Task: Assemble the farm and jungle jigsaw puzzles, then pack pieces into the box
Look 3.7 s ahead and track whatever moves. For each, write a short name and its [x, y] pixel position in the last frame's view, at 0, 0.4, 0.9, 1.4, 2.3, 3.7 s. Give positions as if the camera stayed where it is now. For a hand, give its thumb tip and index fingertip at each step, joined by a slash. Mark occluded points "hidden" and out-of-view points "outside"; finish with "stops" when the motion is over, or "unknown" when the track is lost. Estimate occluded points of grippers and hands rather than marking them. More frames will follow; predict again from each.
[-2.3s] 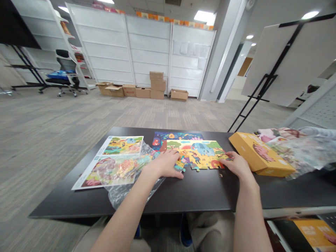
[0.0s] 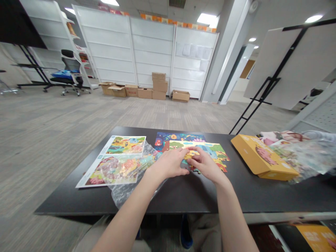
bunch of yellow puzzle pieces: [190, 158] [193, 163] [194, 166] [195, 167] [197, 165] [184, 179]
left hand: [188, 172]/[191, 154] [187, 176]/[188, 161] [187, 184]/[191, 163] [187, 185]/[191, 164] [197, 175]/[191, 163] [169, 182]/[167, 171]
right hand: [186, 159]/[186, 151] [216, 162]/[222, 162] [215, 166]/[220, 166] [217, 165]/[221, 162] [204, 172]/[206, 160] [185, 178]/[186, 174]

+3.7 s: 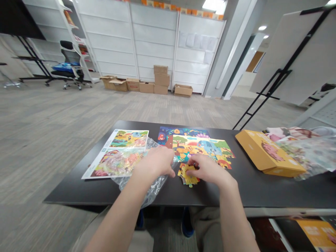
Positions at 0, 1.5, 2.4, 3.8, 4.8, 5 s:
clear plastic bag of puzzle pieces: [135, 172] [148, 170] [152, 177] [134, 162] stops
bunch of yellow puzzle pieces: [187, 174] [161, 162] hidden hidden hidden hidden
left hand: [172, 175]/[170, 165] [168, 145]/[170, 148] [178, 164]/[174, 159] [175, 160]/[177, 152] [181, 155]/[182, 147] [181, 152]/[183, 143]
right hand: [188, 173]/[190, 169] [159, 159]/[157, 146] [182, 151]/[183, 147] [184, 155]/[184, 151] [189, 158]/[187, 148] [189, 157]/[188, 146]

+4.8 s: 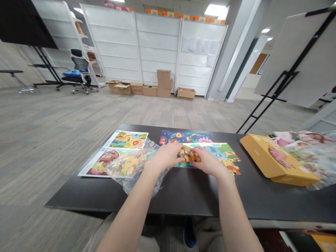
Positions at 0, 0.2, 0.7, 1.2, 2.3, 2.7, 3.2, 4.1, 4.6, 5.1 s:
clear plastic bag of puzzle pieces: [134, 166] [134, 166] [134, 166] [134, 166] [148, 174] [148, 169] [150, 171] [143, 170] [139, 165] [139, 165]
bunch of orange and yellow puzzle pieces: [189, 155] [189, 155] [188, 160] [192, 158] [179, 157] [170, 157] [154, 170] hidden hidden hidden
left hand: [183, 160]/[184, 151] [183, 157]/[185, 147] [180, 175]/[185, 159] [185, 166]/[190, 141] [158, 160]/[159, 160] [163, 149]/[160, 148] [167, 152]/[164, 151] [180, 164]/[179, 165] [184, 168]/[183, 164] [182, 168]/[182, 164]
right hand: [191, 163]/[189, 152] [192, 162]/[190, 151] [193, 162]/[191, 151] [194, 154]/[197, 148] [183, 158]/[185, 157] [174, 155]/[173, 155] [155, 161]/[163, 162] [199, 158]/[203, 151] [203, 157]/[203, 152] [203, 155]/[201, 152]

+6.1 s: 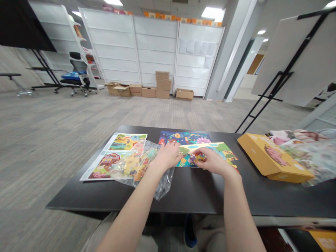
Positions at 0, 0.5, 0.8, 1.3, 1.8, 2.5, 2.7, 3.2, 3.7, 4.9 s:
clear plastic bag of puzzle pieces: [139, 167] [139, 167] [139, 167] [139, 167] [139, 167] [139, 167] [139, 167] [139, 167] [139, 167] [149, 169]
bunch of green and cream puzzle pieces: [184, 150] [183, 150] [184, 150] [190, 153] [194, 166] [193, 166] [193, 166] [193, 166] [189, 162] [174, 160]
left hand: [183, 154]/[180, 147] [179, 154]/[178, 146] [179, 154]/[179, 146] [191, 158]/[186, 149] [198, 168]/[193, 156] [186, 155]/[185, 146] [187, 155]/[185, 147] [186, 154]/[184, 146] [190, 171]/[188, 157] [164, 153]/[155, 159]
right hand: [196, 161]/[194, 156] [194, 167]/[192, 162] [191, 159]/[189, 156] [205, 151]/[200, 149] [200, 157]/[199, 161] [197, 158]/[194, 154] [196, 159]/[192, 155] [198, 155]/[194, 151] [194, 167]/[195, 162] [175, 154]/[175, 153]

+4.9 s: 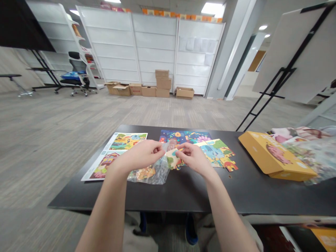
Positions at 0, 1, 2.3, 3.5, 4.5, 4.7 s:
jungle animal jigsaw puzzle: [214, 153] [215, 149] [206, 156] [204, 160] stops
left hand: [163, 152]/[155, 158] [171, 152]/[165, 154] [188, 163]/[187, 163] [212, 194]/[207, 180] [210, 193]/[205, 180] [210, 192]/[205, 180]
right hand: [175, 153]/[175, 152] [199, 150]/[196, 147] [217, 161]/[222, 157] [215, 158]/[217, 151] [222, 149]/[220, 150] [220, 159]/[219, 155]

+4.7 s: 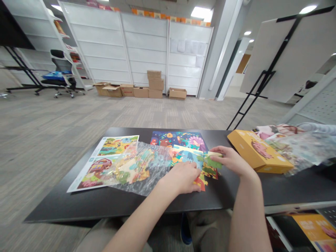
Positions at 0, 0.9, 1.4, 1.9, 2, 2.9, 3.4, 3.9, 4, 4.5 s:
clear plastic bag of puzzle pieces: [139, 168] [139, 168] [139, 168] [139, 168] [139, 168] [139, 168] [139, 168] [139, 168] [136, 168] [143, 173]
jungle animal jigsaw puzzle: [193, 160] [193, 162] [193, 163] [196, 164] [196, 164] [194, 161] [193, 157] [187, 158] [186, 159] [181, 159]
left hand: [201, 191]/[196, 179] [200, 188]/[187, 177] [199, 188]/[189, 172] [198, 189]/[195, 174] [198, 189]/[194, 173] [199, 188]/[195, 170] [192, 157]/[194, 152] [183, 159]/[183, 145] [175, 170]/[173, 149] [154, 157]/[157, 157]
right hand: [210, 157]/[210, 154] [203, 168]/[206, 162] [209, 165]/[211, 166] [210, 172]/[210, 166] [210, 172]/[210, 166] [209, 162]/[211, 158] [205, 154]/[206, 151] [197, 145]/[200, 138] [194, 145]/[198, 141] [173, 156]/[182, 153]

